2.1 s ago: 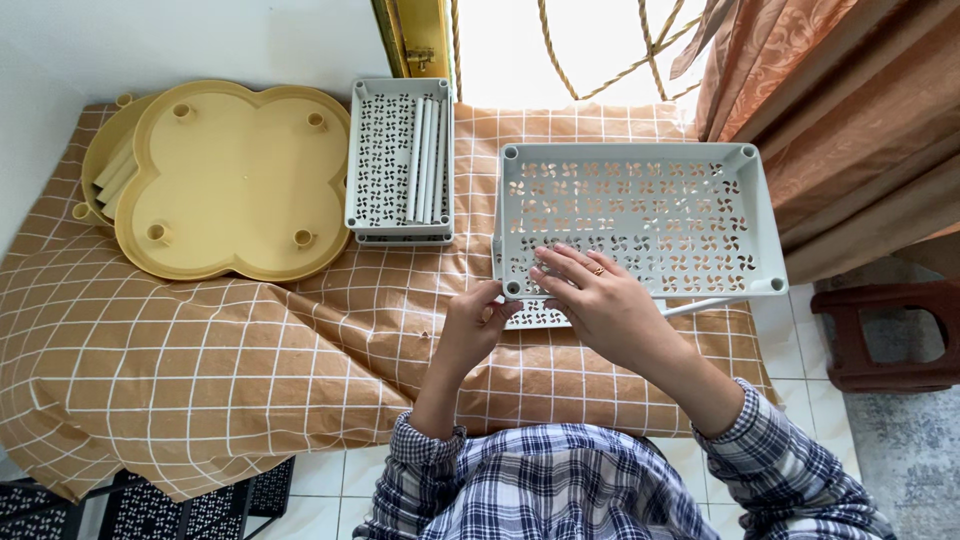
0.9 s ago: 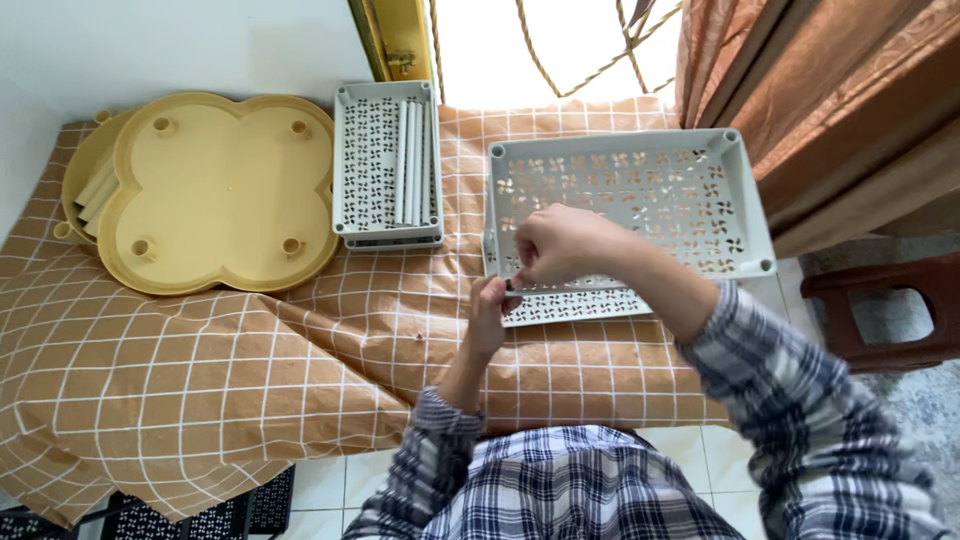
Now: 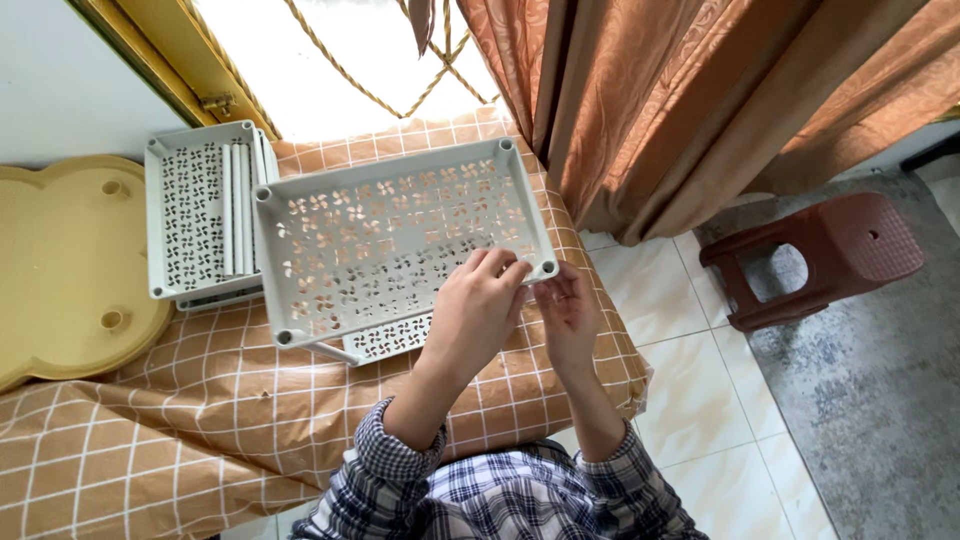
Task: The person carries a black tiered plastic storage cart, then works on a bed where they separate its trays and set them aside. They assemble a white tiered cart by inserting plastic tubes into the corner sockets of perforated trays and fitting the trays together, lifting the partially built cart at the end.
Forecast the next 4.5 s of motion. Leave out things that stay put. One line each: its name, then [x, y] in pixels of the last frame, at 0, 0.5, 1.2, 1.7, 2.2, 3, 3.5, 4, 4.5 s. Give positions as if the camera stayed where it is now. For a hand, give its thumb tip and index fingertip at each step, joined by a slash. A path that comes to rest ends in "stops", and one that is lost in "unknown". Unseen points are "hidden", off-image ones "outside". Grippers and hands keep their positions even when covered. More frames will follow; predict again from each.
gray perforated rack tray: [402, 240] [386, 241] [375, 243] [384, 249] [377, 285] [373, 304] [374, 316] [390, 287] [442, 258]
left hand: [523, 289]/[527, 269] [502, 302]/[516, 282] [520, 264]/[501, 259] [510, 256]/[491, 255] [457, 195]/[458, 177] [450, 218]/[451, 202] [484, 195]/[470, 207] [487, 178]/[470, 191] [298, 152]/[318, 161]
right hand: [540, 289]/[550, 266] [524, 285]/[527, 269] [541, 265]/[502, 243] [556, 269]/[513, 252] [482, 193]/[473, 165] [483, 209]/[479, 188] [491, 185]/[465, 202] [503, 162]/[463, 170] [471, 157]/[456, 124]

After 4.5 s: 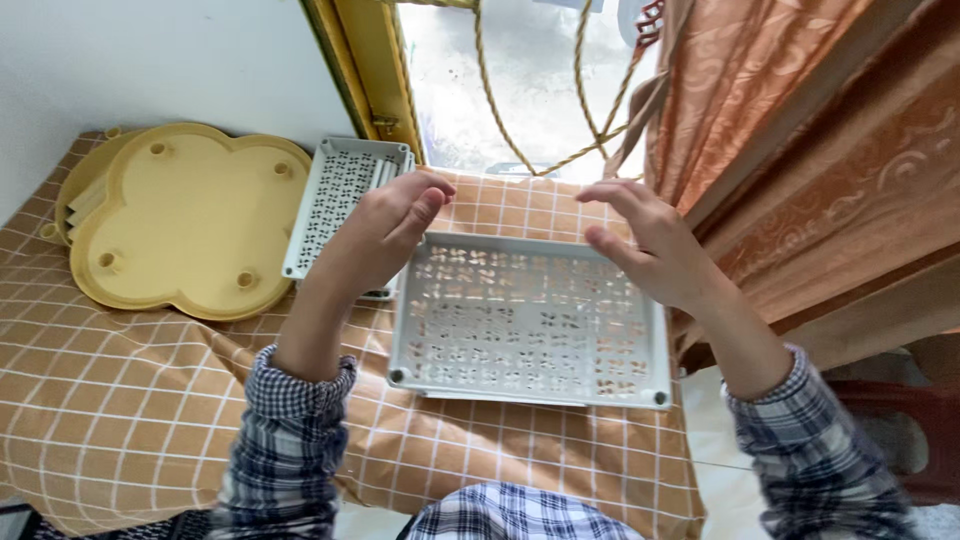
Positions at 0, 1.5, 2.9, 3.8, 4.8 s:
gray perforated rack tray: [528, 318] [570, 359] [529, 331] stops
left hand: [437, 190]/[448, 196] [463, 270]/[495, 292] [421, 376]/[515, 312] [456, 144]/[431, 108] [463, 300]/[423, 240]
right hand: [589, 233]/[585, 197] [483, 278]/[513, 294] [637, 405]/[548, 305] [671, 160]/[691, 161] [581, 337]/[618, 298]

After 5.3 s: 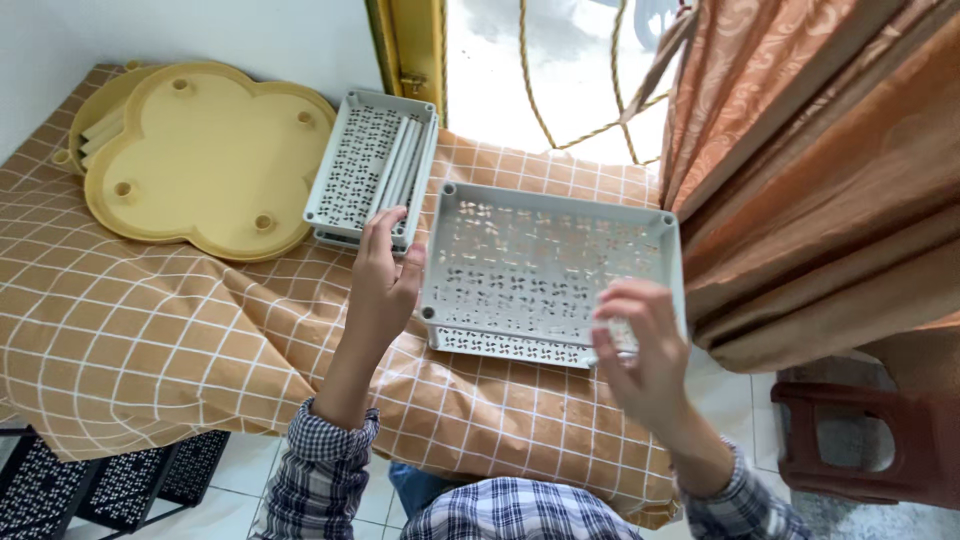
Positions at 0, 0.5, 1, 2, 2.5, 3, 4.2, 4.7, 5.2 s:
gray perforated tray: [370, 166] [370, 166] [407, 192] [382, 182] [367, 193] [541, 261] [548, 260] stops
gray plastic tube: [387, 168] [387, 168] [387, 168] [387, 168] [387, 168] [387, 168] [387, 168] [564, 285] [563, 232]
left hand: [417, 242]/[399, 208] [368, 218]/[363, 188] [387, 207]/[376, 175] [342, 232]/[338, 167] [323, 251]/[298, 156] [453, 296]/[443, 215] [540, 251]/[567, 251] [543, 274]/[572, 278] [555, 243]/[580, 238]
right hand: [594, 324]/[602, 312] [379, 298]/[392, 254] [459, 237]/[493, 210] [465, 266]/[484, 226] [514, 296]/[533, 230] [629, 336]/[649, 272] [567, 332]/[580, 316] [540, 349]/[565, 355] [554, 332]/[570, 333]

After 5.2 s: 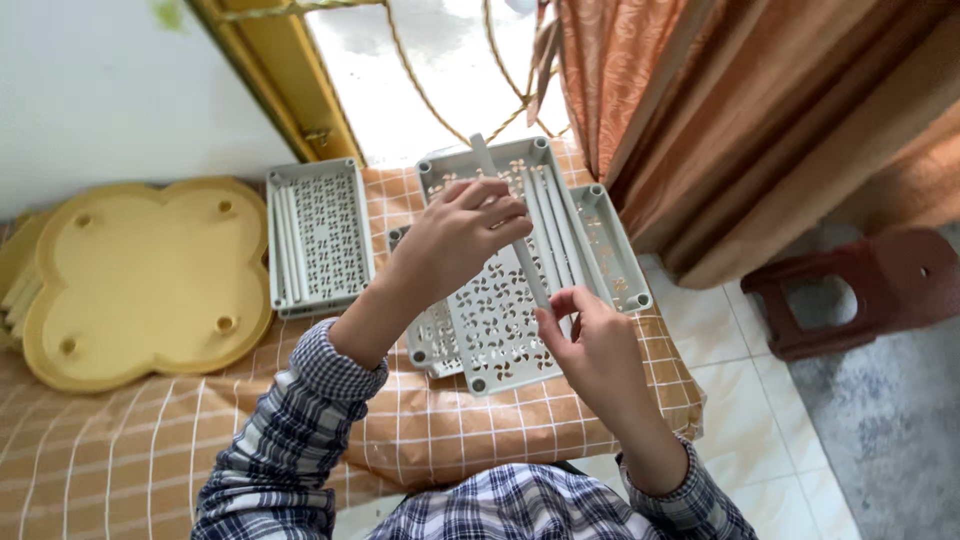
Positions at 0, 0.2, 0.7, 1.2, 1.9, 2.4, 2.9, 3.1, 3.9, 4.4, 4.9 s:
gray plastic tube: [511, 224] [482, 209] [641, 314] [641, 472] [639, 434] [607, 310] [520, 314] [460, 321] [435, 322] [381, 321] [381, 321]
left hand: [508, 235]/[529, 223] [474, 247]/[483, 227] [469, 336]/[464, 305] [484, 343]/[475, 325] [492, 347]/[474, 326] [484, 352]/[473, 334] [486, 348]/[477, 332] [487, 349]/[478, 333] [488, 345]/[478, 329] [420, 354]/[422, 337] [518, 265]/[518, 262]
right hand: [538, 314]/[552, 309] [523, 315]/[527, 299] [508, 343]/[521, 324] [503, 392]/[524, 379] [499, 364]/[511, 352] [485, 340]/[495, 331] [456, 347]/[476, 310] [439, 288]/[460, 305] [465, 249]/[509, 290] [650, 225]/[621, 212] [583, 282]/[579, 272]

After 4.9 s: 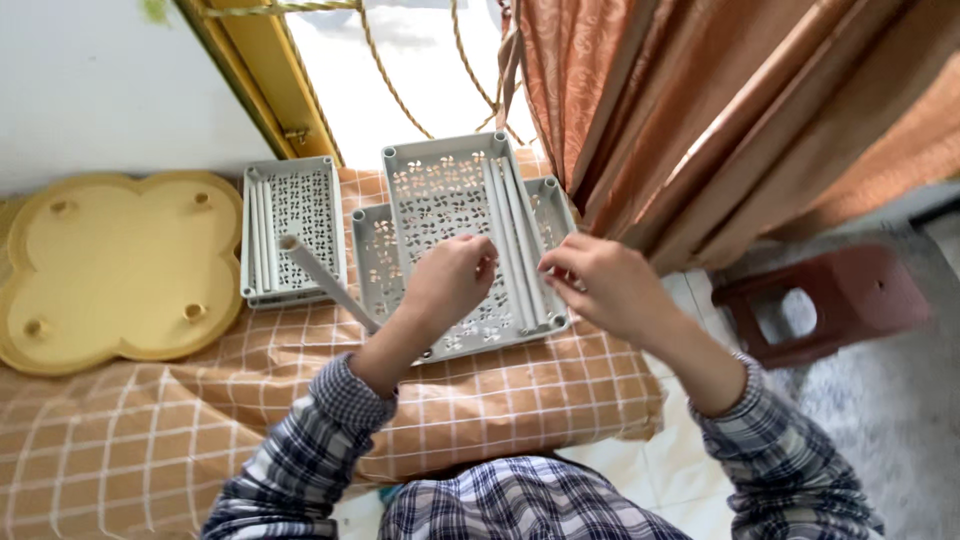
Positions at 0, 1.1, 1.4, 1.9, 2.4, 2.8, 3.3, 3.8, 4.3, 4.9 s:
gray plastic tube: [504, 246] [477, 237] [507, 174] [706, 163] [679, 162] [644, 161] [614, 160] [584, 169] [545, 219] [592, 206]
left hand: [489, 265]/[489, 263] [467, 267]/[484, 249] [494, 249]/[510, 215] [586, 298]/[566, 254] [529, 296]/[513, 286] [521, 299]/[506, 294] stops
right hand: [548, 281]/[545, 271] [487, 313]/[507, 314] [526, 294]/[534, 285] [579, 256]/[580, 235] [570, 247]/[569, 229] [546, 258]/[541, 240] [536, 262]/[527, 244] [526, 278]/[518, 258] [523, 284]/[511, 277] [504, 239]/[533, 256]

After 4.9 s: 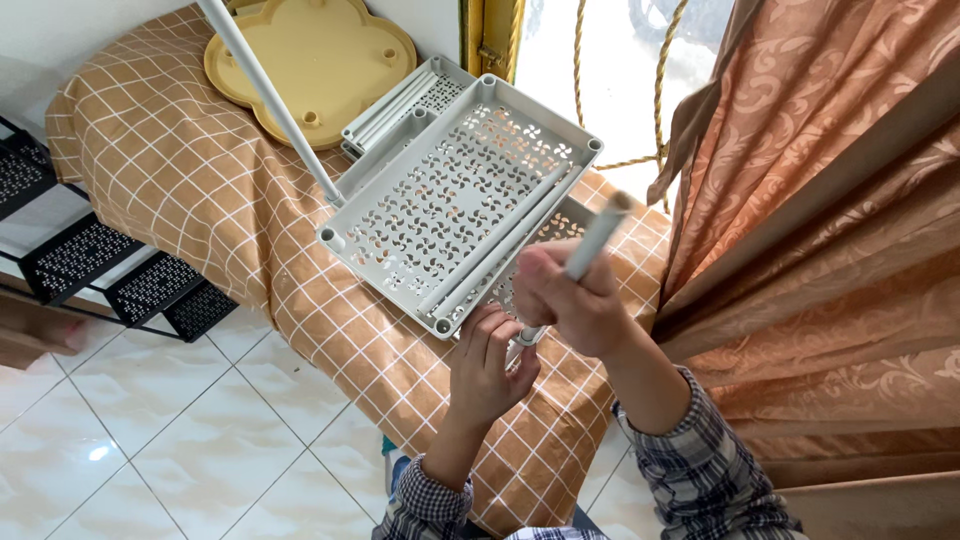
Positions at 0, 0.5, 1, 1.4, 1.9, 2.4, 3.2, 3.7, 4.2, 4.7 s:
gray plastic tube: [576, 267] [570, 275] [579, 295] stops
gray plastic tube: [489, 237] [489, 237] [489, 237] [518, 232] [525, 228] [432, 119] outside [799, 246] [730, 134] [663, 116]
left hand: [530, 341]/[518, 322] [530, 330]/[520, 307] [482, 282]/[487, 261] [515, 303]/[507, 284] [507, 312]/[493, 292] [422, 269]/[416, 237] [633, 361]/[632, 336] [587, 261]/[576, 227] [557, 249]/[536, 242] [569, 276]/[546, 266]
right hand: [530, 262]/[549, 306] [541, 255]/[545, 262] [534, 332]/[535, 324] [525, 302]/[527, 286] [527, 292]/[522, 267] [448, 283]/[461, 224] [744, 346]/[759, 320] [690, 238]/[692, 224] [615, 187]/[625, 172] [575, 234]/[579, 212]

